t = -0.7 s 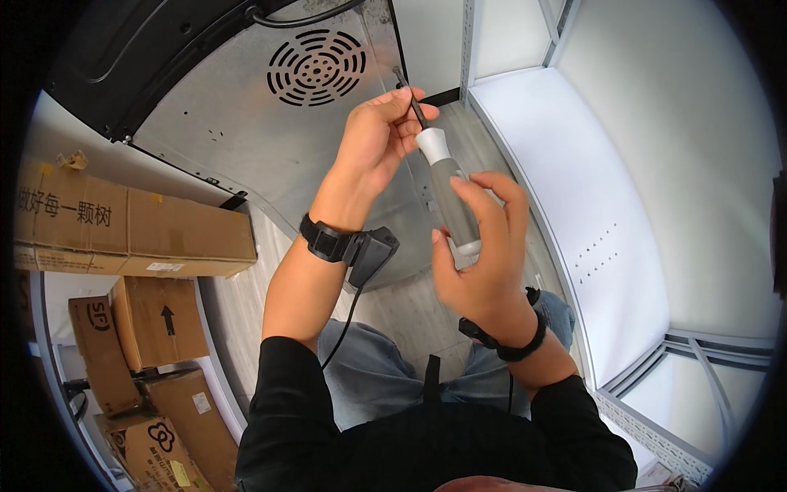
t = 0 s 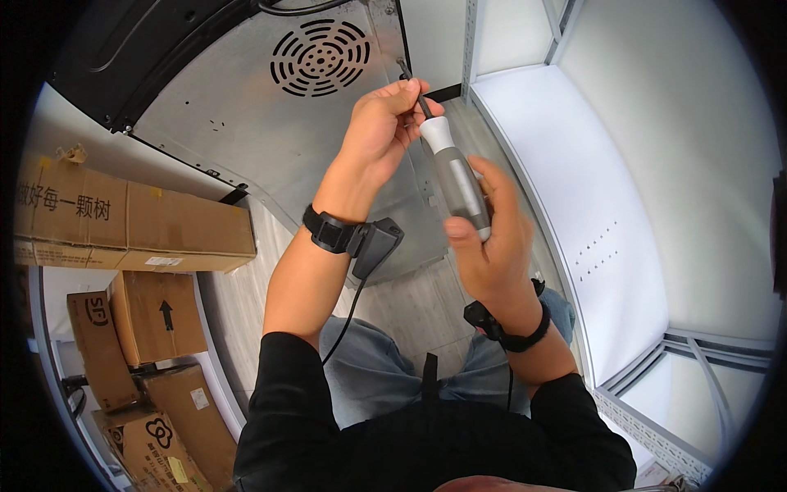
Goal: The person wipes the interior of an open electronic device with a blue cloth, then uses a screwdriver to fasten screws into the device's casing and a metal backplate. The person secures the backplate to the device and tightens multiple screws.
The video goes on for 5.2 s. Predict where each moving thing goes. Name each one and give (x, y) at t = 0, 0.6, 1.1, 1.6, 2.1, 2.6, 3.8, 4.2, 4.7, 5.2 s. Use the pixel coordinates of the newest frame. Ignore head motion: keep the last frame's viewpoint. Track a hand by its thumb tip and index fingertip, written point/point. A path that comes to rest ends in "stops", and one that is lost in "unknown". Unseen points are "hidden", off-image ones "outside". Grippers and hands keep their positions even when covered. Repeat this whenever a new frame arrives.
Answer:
screwdriver with gray and white handle: (444, 150) (432, 160) (428, 159) (519, 195) (619, 233) (627, 240) (437, 216) (371, 245) (246, 241) (225, 237)
small dark screw: hidden hidden hidden hidden hidden hidden (360, 199) (311, 209) (227, 164) (202, 156)
left hand: (414, 83)/(428, 88) (404, 81)/(418, 70) (403, 81)/(410, 68) (509, 128)/(504, 111) (595, 203)/(592, 195) (592, 201)/(590, 196) (351, 196)/(358, 197) (299, 206)/(305, 207) (208, 173)/(221, 170) (204, 164)/(217, 153)
right hand: (440, 215)/(473, 163) (449, 201)/(449, 168) (445, 209)/(444, 171) (528, 219)/(527, 208) (616, 248)/(620, 248) (624, 253)/(629, 255) (456, 228)/(449, 211) (389, 265)/(391, 242) (250, 283)/(251, 256) (222, 277)/(215, 255)

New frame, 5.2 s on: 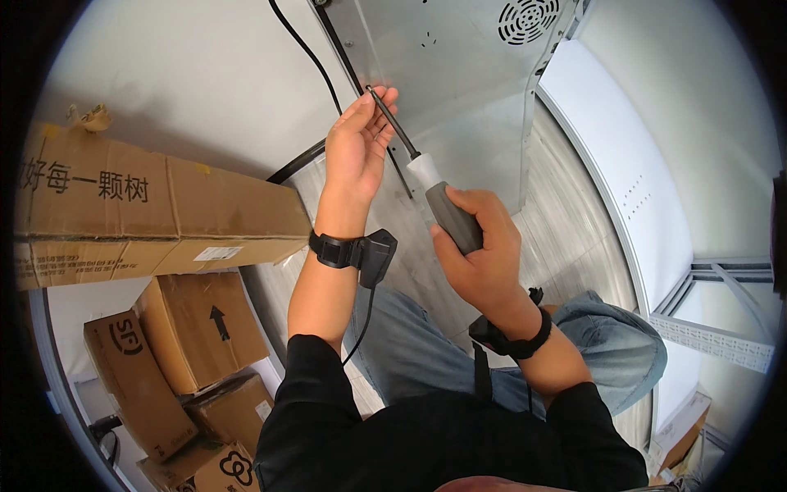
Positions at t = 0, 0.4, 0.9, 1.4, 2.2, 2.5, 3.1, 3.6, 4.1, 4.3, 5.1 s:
screwdriver with gray and white handle: (430, 180) (424, 176) (420, 176) (416, 177) (425, 172) (415, 175) (415, 175) (424, 169) (446, 177) (520, 176) (660, 222)
left hand: (365, 99)/(382, 90) (365, 98)/(382, 89) (371, 99)/(384, 92) (376, 103)/(395, 108) (384, 100)/(392, 109) (380, 99)/(393, 107) (383, 93)/(397, 92) (383, 98)/(397, 84) (401, 106)/(405, 93) (465, 118)/(469, 117) (648, 188)/(645, 187)
right hand: (443, 226)/(453, 195) (434, 224)/(446, 190) (429, 242)/(448, 189) (431, 227)/(441, 201) (429, 235)/(467, 186) (432, 227)/(450, 193) (426, 229)/(439, 189) (452, 215)/(440, 194) (480, 221)/(467, 196) (549, 208)/(541, 185) (667, 235)/(662, 226)

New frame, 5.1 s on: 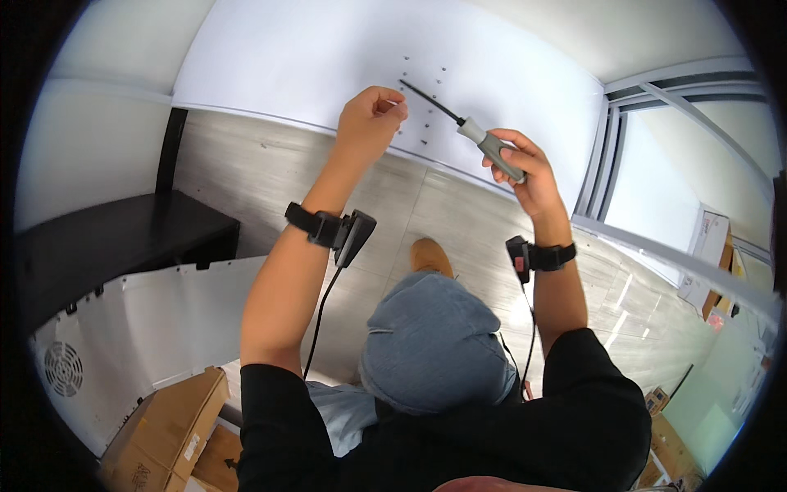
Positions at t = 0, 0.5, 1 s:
screwdriver with gray and white handle: (476, 134) (495, 123) (435, 124)
small dark screw: hidden (437, 71) (351, 93)
left hand: (404, 105)/(403, 103) (436, 74)/(433, 70) (342, 91)/(352, 94)
right hand: (503, 150)/(488, 135) (514, 138)/(504, 129) (464, 135)/(450, 124)

